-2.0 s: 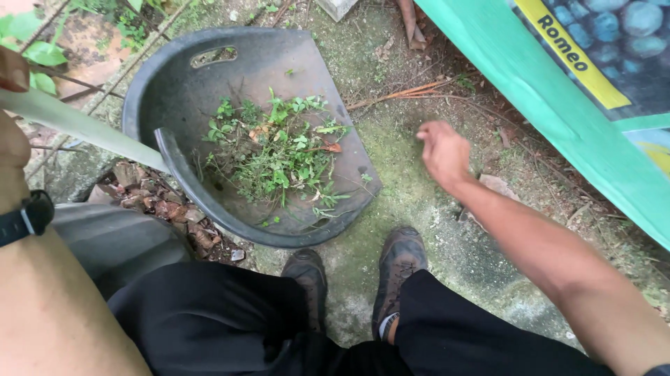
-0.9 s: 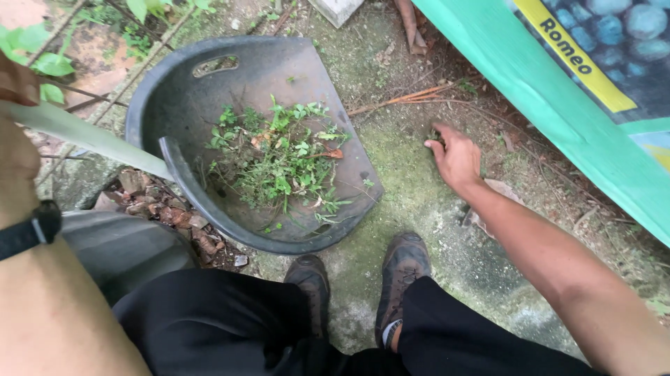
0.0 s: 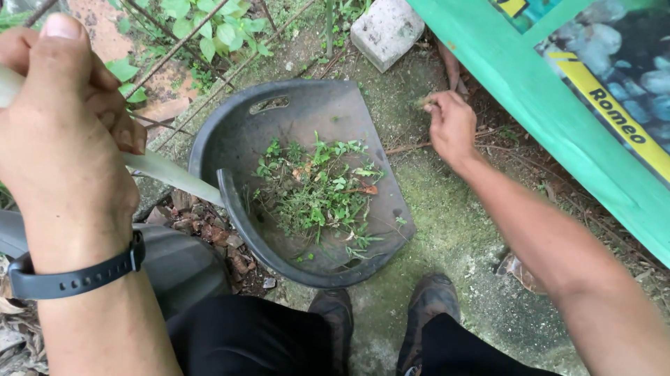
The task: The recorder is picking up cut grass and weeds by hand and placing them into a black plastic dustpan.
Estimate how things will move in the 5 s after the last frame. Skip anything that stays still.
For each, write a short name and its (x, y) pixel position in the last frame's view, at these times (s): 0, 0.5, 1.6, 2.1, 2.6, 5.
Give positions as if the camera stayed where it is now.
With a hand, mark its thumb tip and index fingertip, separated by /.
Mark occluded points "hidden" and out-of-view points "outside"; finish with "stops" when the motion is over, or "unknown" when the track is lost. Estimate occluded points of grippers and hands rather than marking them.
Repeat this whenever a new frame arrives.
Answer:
black plastic dustpan with long pale handle: (304, 183) (297, 185) hidden (339, 295) (355, 188) hidden
right hand: (433, 111)/(423, 110) (436, 136)/(425, 134) (337, 202)/(326, 158) (315, 230)/(271, 140) (331, 51)/(337, 43) unknown

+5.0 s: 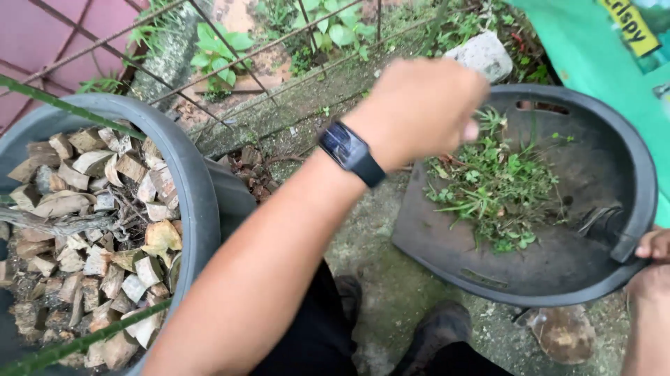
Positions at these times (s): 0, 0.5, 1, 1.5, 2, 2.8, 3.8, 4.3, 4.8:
black plastic dustpan with long pale handle: hidden (514, 197) (514, 219) (517, 220) (512, 229) (507, 237) (505, 217) (502, 221) (506, 231)
left hand: (465, 134)/(461, 117) (359, 119)/(354, 118) (371, 143)/(353, 141) (460, 185)/(453, 186) (447, 204)/(411, 198) (376, 107)/(371, 110) (434, 98)/(418, 110) (426, 113)/(419, 124) (433, 139)/(414, 148)

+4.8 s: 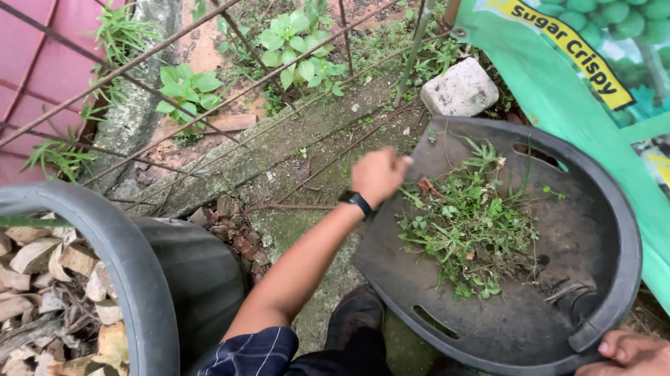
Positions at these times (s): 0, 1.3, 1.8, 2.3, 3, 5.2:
leafy weed sprig with long stem: (332, 78) (332, 78) (325, 90) (338, 101) (527, 187) (527, 187)
left hand: (415, 162)/(398, 171) (354, 113)/(339, 88) (334, 116)/(336, 102) (354, 138)/(363, 124) (452, 206)/(462, 176) (340, 112)/(339, 108)

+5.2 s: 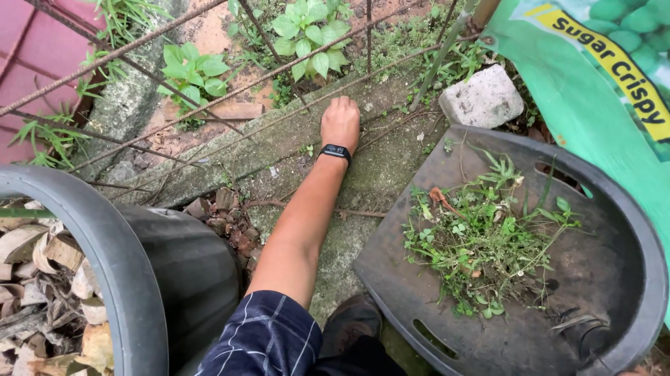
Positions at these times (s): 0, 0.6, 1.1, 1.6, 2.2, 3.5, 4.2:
black plastic dustpan with long pale handle: hidden hidden (497, 247) (500, 259) (502, 256) (499, 263) (493, 266)
left hand: (352, 112)/(351, 107) (440, 225)/(446, 220) (303, 138)/(287, 151) (441, 229)/(423, 221) (374, 136)/(360, 141) (414, 136)/(398, 145) (427, 157)/(427, 158)

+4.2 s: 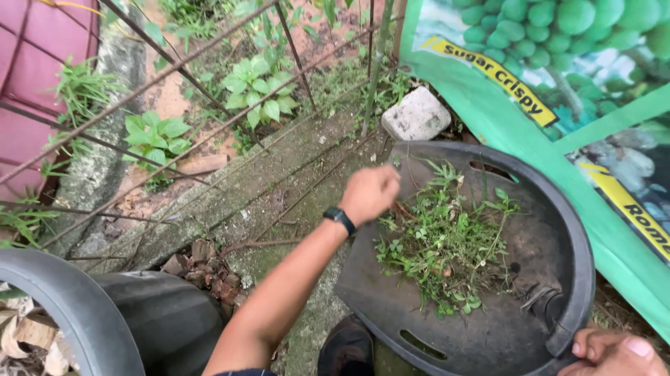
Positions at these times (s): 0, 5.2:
left hand: (388, 177)/(389, 177) (359, 100)/(365, 93)

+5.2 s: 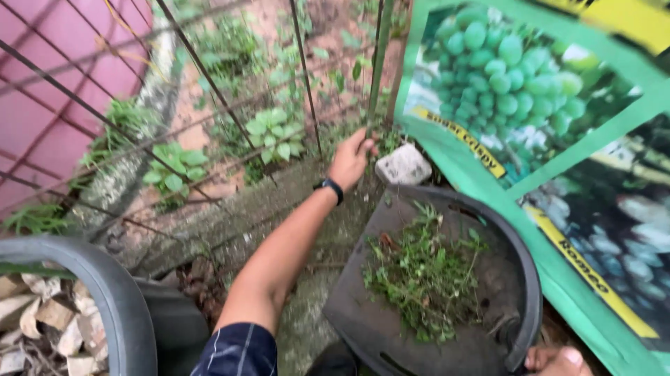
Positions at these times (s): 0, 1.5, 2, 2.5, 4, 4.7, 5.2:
black plastic dustpan with long pale handle: hidden hidden hidden (469, 322) hidden hidden (454, 284)
left hand: (369, 142)/(373, 138) (364, 178)/(365, 174) (380, 169)/(359, 150) (368, 167)/(370, 168) (331, 168)/(341, 145) (340, 161)/(333, 160) (349, 178)/(348, 181)

